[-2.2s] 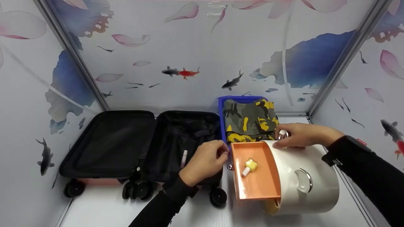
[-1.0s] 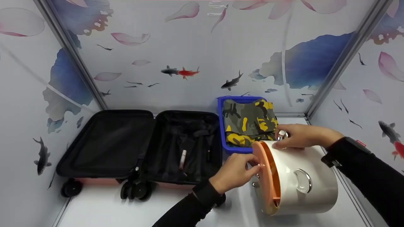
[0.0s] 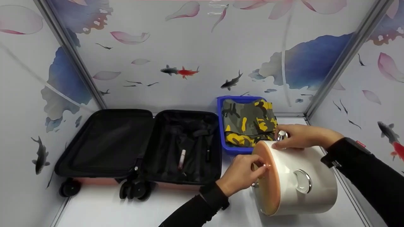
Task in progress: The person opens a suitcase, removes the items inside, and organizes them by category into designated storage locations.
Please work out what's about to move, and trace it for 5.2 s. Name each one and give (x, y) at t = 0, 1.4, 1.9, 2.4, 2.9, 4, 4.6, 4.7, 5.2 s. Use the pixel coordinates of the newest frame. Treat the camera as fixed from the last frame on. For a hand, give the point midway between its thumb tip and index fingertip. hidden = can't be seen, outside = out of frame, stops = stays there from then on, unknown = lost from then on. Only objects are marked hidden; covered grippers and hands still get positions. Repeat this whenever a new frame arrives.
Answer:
yellow drawer: (264, 187) (262, 179) (255, 178) stops
black lipstick: (208, 155) (208, 155) (208, 155) (208, 155) (208, 155) hidden (209, 156) (210, 156) (226, 141)
left hand: (269, 166) (258, 177) (244, 177) (238, 177) (228, 168) (212, 154) (213, 156) (213, 156) (229, 146)

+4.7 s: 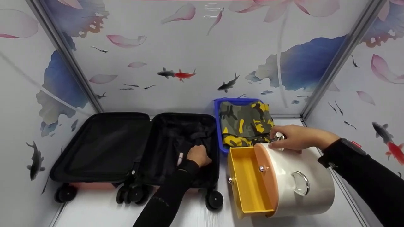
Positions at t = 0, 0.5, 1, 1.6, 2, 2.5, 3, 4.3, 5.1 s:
yellow drawer: (249, 182) (249, 182) (249, 182) (249, 182) (249, 182) (249, 182) (251, 182) (260, 183) (260, 183)
black lipstick: (208, 158) (223, 144) (250, 163) (250, 172) (251, 177) (251, 184) (251, 184) hidden hidden
left hand: (211, 158) (227, 148) (248, 171) (251, 178) (250, 178) (235, 169) (239, 180) (261, 179) (254, 181)

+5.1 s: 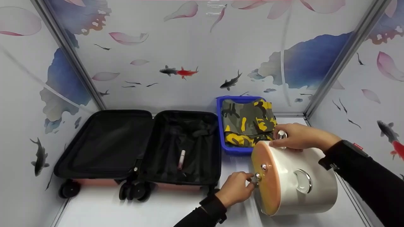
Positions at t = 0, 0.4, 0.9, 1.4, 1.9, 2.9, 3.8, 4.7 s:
gray-green drawer: (258, 190) (258, 190) (257, 190) (257, 187) (249, 185) (245, 186) stops
pink lip gloss tube: (181, 160) (181, 160) (181, 160) (181, 160) (181, 160) (181, 160) (182, 158) (197, 145)
left hand: (256, 179) (257, 186) (256, 187) (254, 187) (238, 188) (217, 164) (185, 155) (200, 150)

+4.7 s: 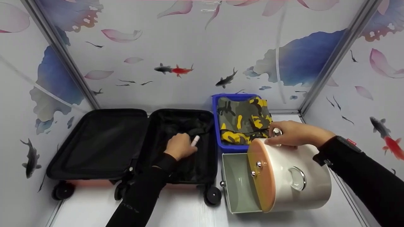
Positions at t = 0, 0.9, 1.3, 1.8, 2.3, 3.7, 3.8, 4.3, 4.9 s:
gray-green drawer: (240, 183) (240, 183) (240, 183) (240, 183) (240, 184) (251, 183) (251, 183) (254, 188) (253, 188)
pink lip gloss tube: (193, 143) (239, 168) (241, 173) (242, 186) (242, 186) hidden hidden hidden hidden
left hand: (196, 149) (239, 173) (241, 179) (243, 179) (224, 184) (244, 185) (244, 185) (252, 184) (237, 179)

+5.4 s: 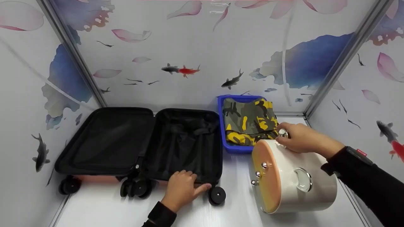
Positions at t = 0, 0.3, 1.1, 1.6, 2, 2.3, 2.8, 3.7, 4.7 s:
white oval cosmetic organizer: (295, 177) (296, 176) (304, 177) (312, 177) (314, 174) (318, 169) (321, 163) (314, 136) (308, 117)
orange drawer: (270, 170) (270, 170) (280, 171) (294, 171) (307, 170) (314, 167) (322, 161) (316, 143) (310, 124)
yellow drawer: (263, 178) (263, 178) (272, 179) (284, 179) (297, 179) (304, 177) (312, 174) (316, 155) (302, 135)
gray-green drawer: (258, 189) (258, 189) (265, 188) (276, 188) (286, 188) (294, 186) (303, 183) (312, 165) (300, 145)
right hand: (278, 136) (282, 137) (291, 137) (301, 137) (307, 135) (312, 134) (314, 132) (309, 120) (299, 102)

